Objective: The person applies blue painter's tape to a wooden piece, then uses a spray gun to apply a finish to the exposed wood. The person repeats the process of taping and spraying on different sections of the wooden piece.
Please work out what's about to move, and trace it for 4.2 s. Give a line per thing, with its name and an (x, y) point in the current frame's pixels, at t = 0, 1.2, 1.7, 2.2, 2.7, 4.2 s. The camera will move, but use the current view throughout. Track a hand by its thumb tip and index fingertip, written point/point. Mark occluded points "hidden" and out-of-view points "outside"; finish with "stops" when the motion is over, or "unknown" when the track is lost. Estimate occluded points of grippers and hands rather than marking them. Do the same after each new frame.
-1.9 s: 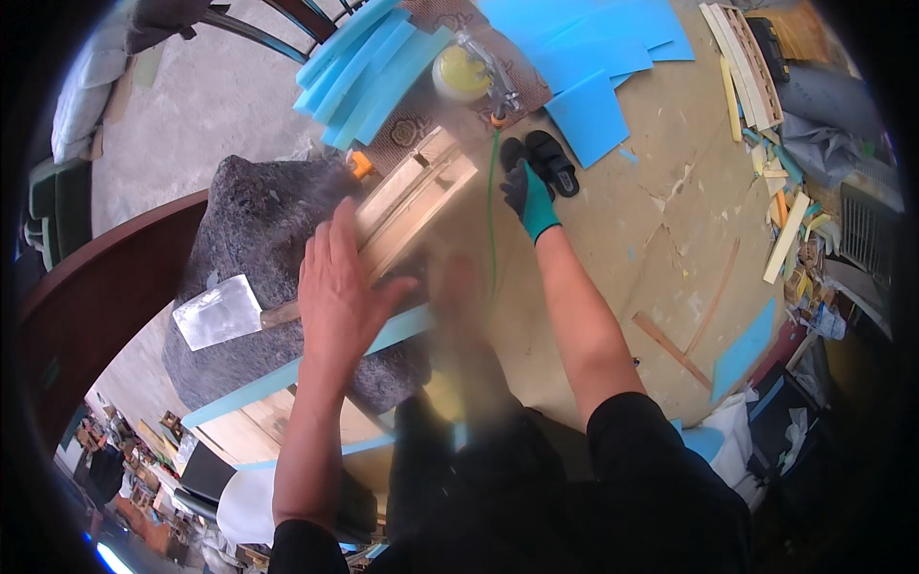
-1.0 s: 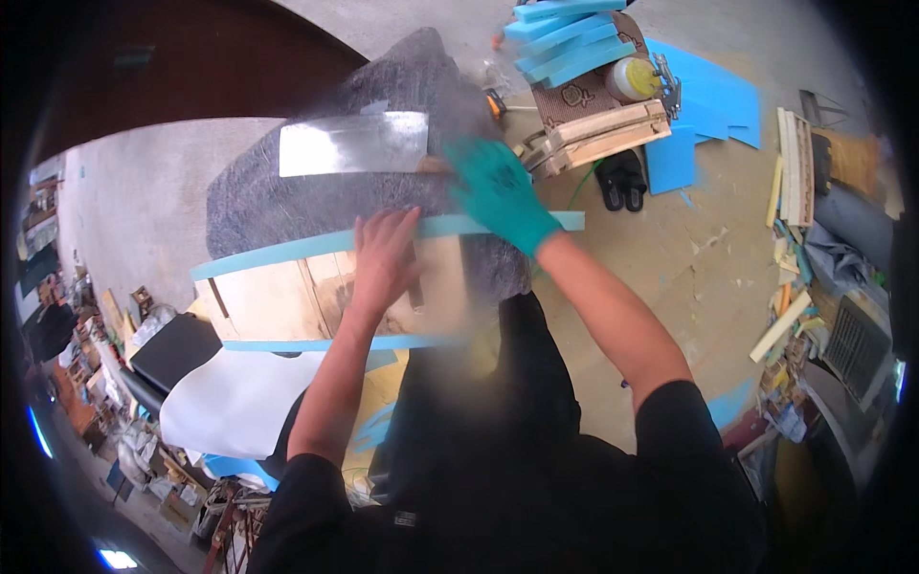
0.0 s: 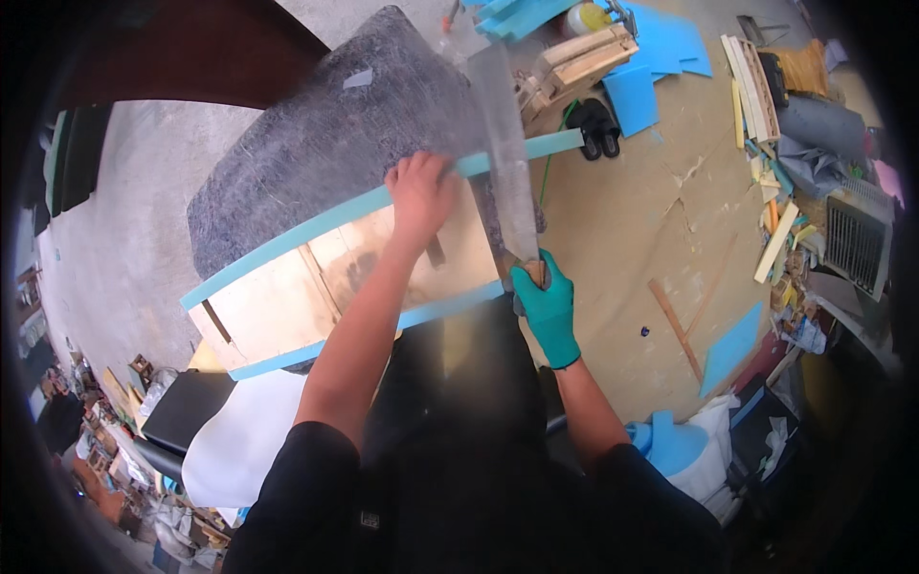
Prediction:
wooden panel with blue foam edging: (339, 273) (351, 277) (354, 273) (354, 272) (363, 263) (343, 275)
large knife with wooden handle: (508, 165) (481, 203) (475, 193) (485, 238) (557, 241) (327, 114)
left hand: (452, 177)/(448, 160) (455, 167)/(450, 164) (453, 167)/(448, 164) (450, 166)/(445, 163) (446, 190)/(441, 160) (282, 306)/(269, 297)
right hand: (512, 269)/(518, 253) (498, 289)/(506, 270) (491, 271)/(503, 254) (507, 326)/(519, 306) (558, 336)/(567, 313) (502, 250)/(510, 229)

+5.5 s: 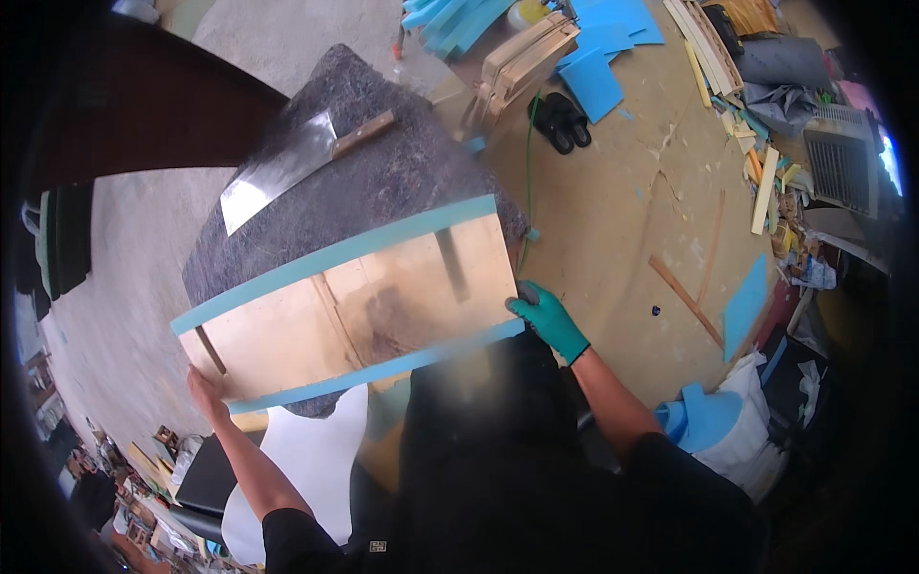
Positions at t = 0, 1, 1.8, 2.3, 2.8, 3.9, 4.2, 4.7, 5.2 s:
wooden panel with blue foam edging: (352, 309) (380, 293) (394, 288) (412, 313) (383, 318) (397, 294) (412, 270) (408, 266) (418, 263)
spray gun with yellow cup: (534, 13) hidden (711, 207) (636, 294) (580, 272) (597, 258) (608, 245) (588, 205) (589, 195)
left hand: (201, 363)/(204, 362) (452, 306)/(357, 283) (506, 262)/(456, 227) (502, 300)/(482, 262) (437, 335)/(371, 294) (428, 293)/(385, 256) (459, 264)/(405, 225) (463, 300)/(400, 239) (471, 301)/(407, 238)
right hand: (512, 304)/(511, 296) (535, 42)/(548, 27) (705, 216)/(706, 212) (623, 301)/(620, 284) (564, 289)/(564, 266) (576, 270)/(574, 249) (587, 253)/(585, 233) (571, 206)/(567, 193) (572, 196)/(569, 187)

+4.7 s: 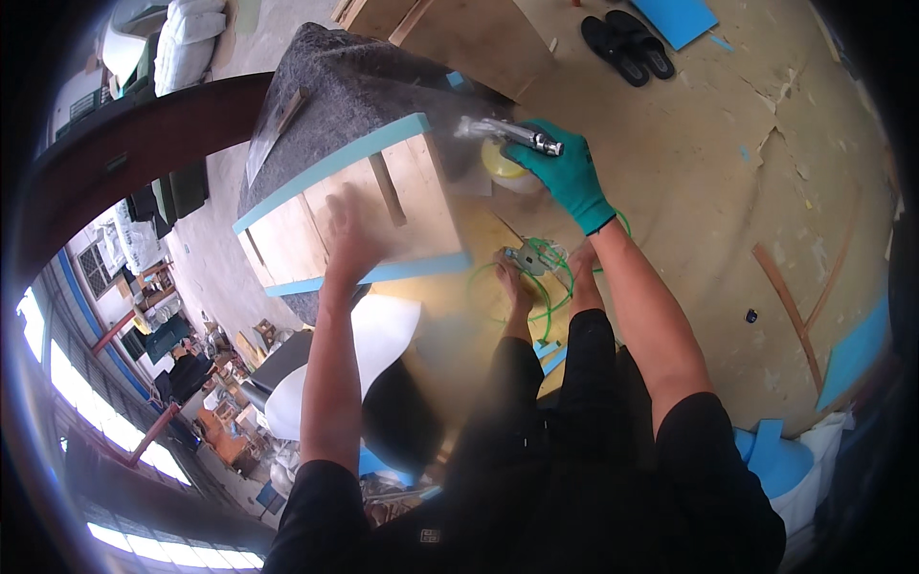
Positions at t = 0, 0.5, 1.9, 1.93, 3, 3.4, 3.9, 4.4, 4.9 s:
spray gun with yellow cup: (508, 146) (511, 135) (530, 209) (530, 211) (531, 252) (524, 196) (612, 207) (699, 231) (689, 263)
narrow blue foam offcut: (576, 173) (576, 173) (576, 173) (576, 173) (576, 173) (576, 173) (576, 173) (576, 173) (611, 182)
left hand: (404, 248)/(346, 187) (408, 251)/(345, 187) (402, 247)/(343, 182) (402, 247)/(343, 182) (398, 246)/(342, 186) (405, 248)/(345, 183) (394, 247)/(342, 185) (591, 211)/(591, 205) (606, 191)/(605, 181)
right hand: (508, 149)/(514, 131) (502, 135)/(517, 122) (520, 216)/(526, 198) (521, 220)/(527, 201) (525, 259)/(528, 241) (520, 207)/(523, 183) (662, 212)/(651, 195) (712, 257)/(720, 239) (696, 292)/(708, 278)

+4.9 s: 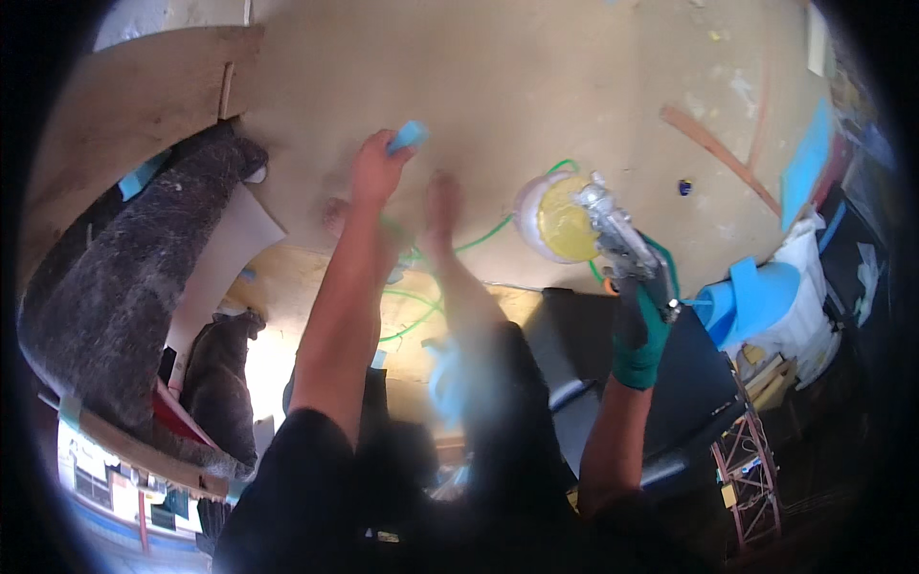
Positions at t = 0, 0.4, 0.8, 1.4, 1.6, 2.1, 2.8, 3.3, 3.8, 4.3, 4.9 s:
spray gun with yellow cup: (586, 227) (725, 375) outside hidden hidden hidden hidden hidden hidden hidden hidden
narrow blue foam offcut: (405, 138) outside hidden hidden hidden hidden hidden hidden hidden hidden hidden
right hand: (618, 281)/(628, 235) (758, 470)/(782, 392) unknown

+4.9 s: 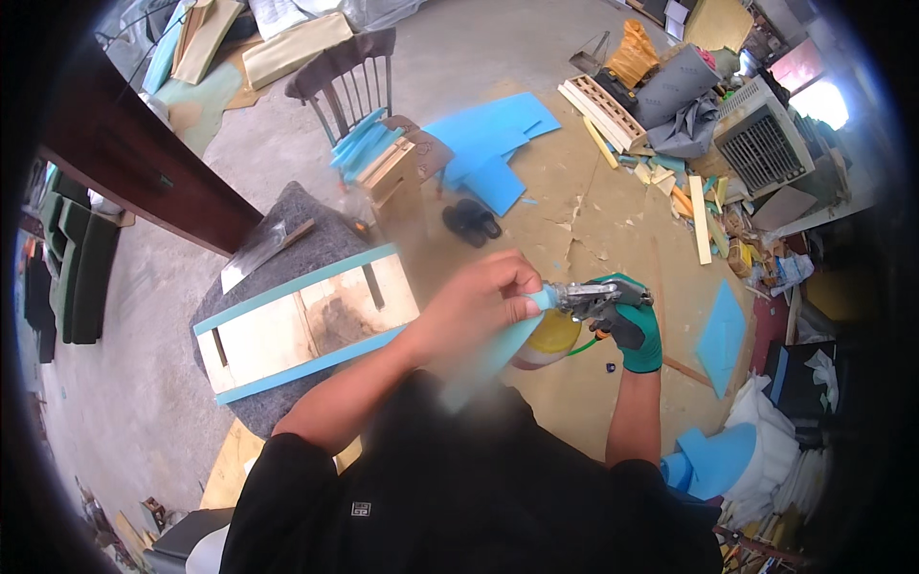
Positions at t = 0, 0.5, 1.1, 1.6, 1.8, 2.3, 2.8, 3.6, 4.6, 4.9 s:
wooden panel with blue foam edging: (306, 323) (306, 323) (306, 323) (306, 323) (306, 323) (306, 323) (306, 323) (306, 323) (332, 324) (330, 325)
spray gun with yellow cup: (563, 316) (541, 260) (472, 188) (419, 146) (422, 148) (423, 149) (423, 149) (423, 149) hidden hidden
narrow blue foam offcut: (495, 352) (322, 349) hidden hidden hidden hidden hidden hidden hidden hidden
wide blue foam piece: hidden hidden hidden (370, 154) (370, 154) (378, 151) (350, 146) (438, 255) (420, 288) (419, 289)
left hand: (534, 312)/(530, 298) (314, 316)/(308, 315) (356, 419)/(352, 420) (341, 188)/(339, 188) (364, 182)/(359, 176) (362, 168)/(354, 168) (350, 183)/(352, 182) (436, 297)/(445, 301) (383, 252)/(384, 253) (384, 253)/(386, 252)
right hand: (610, 307)/(591, 284) (557, 247)/(554, 235) (469, 172)/(472, 167) (422, 148)/(428, 138) (425, 150)/(432, 135) (446, 154)/(452, 143) (431, 173)/(434, 157) (448, 261)/(437, 259) (421, 304)/(435, 288) (421, 305)/(435, 287)

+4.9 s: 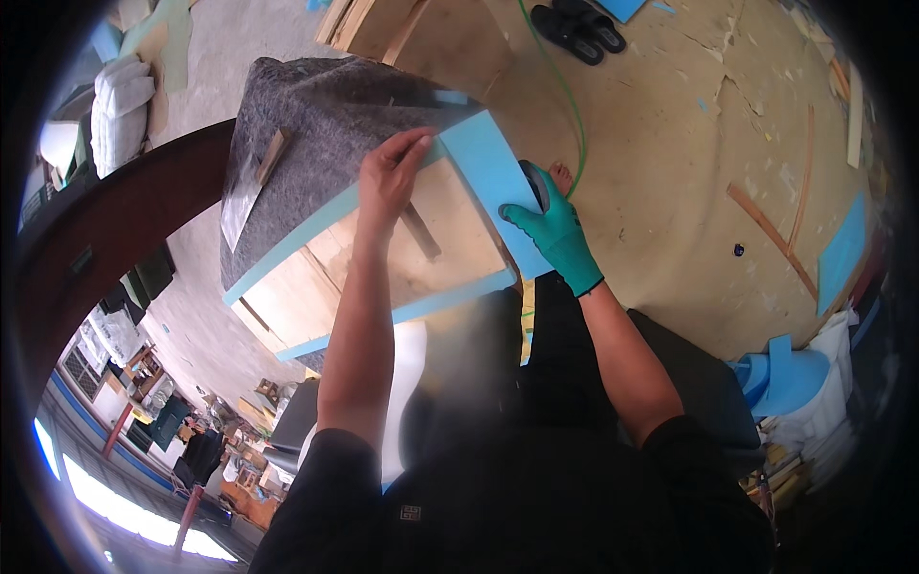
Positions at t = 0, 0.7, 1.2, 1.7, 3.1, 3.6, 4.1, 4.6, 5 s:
wooden panel with blue foam edging: (370, 255) (370, 256) (370, 255) (371, 254) (394, 257) stops
left hand: (425, 140)/(429, 133) (427, 142)/(432, 131) (442, 136)/(436, 130) (440, 135)/(436, 132) (446, 138)/(435, 127) (446, 138)/(436, 128) (447, 139)/(437, 129) (450, 139)/(441, 130) (454, 174)/(442, 126)
right hand: (508, 206)/(529, 167) (496, 210)/(519, 165) (497, 210)/(520, 164) (494, 212)/(509, 172) (535, 258)/(537, 228) (532, 260)/(534, 231) (535, 259)/(535, 232) (527, 261)/(530, 239) (510, 193)/(526, 151)

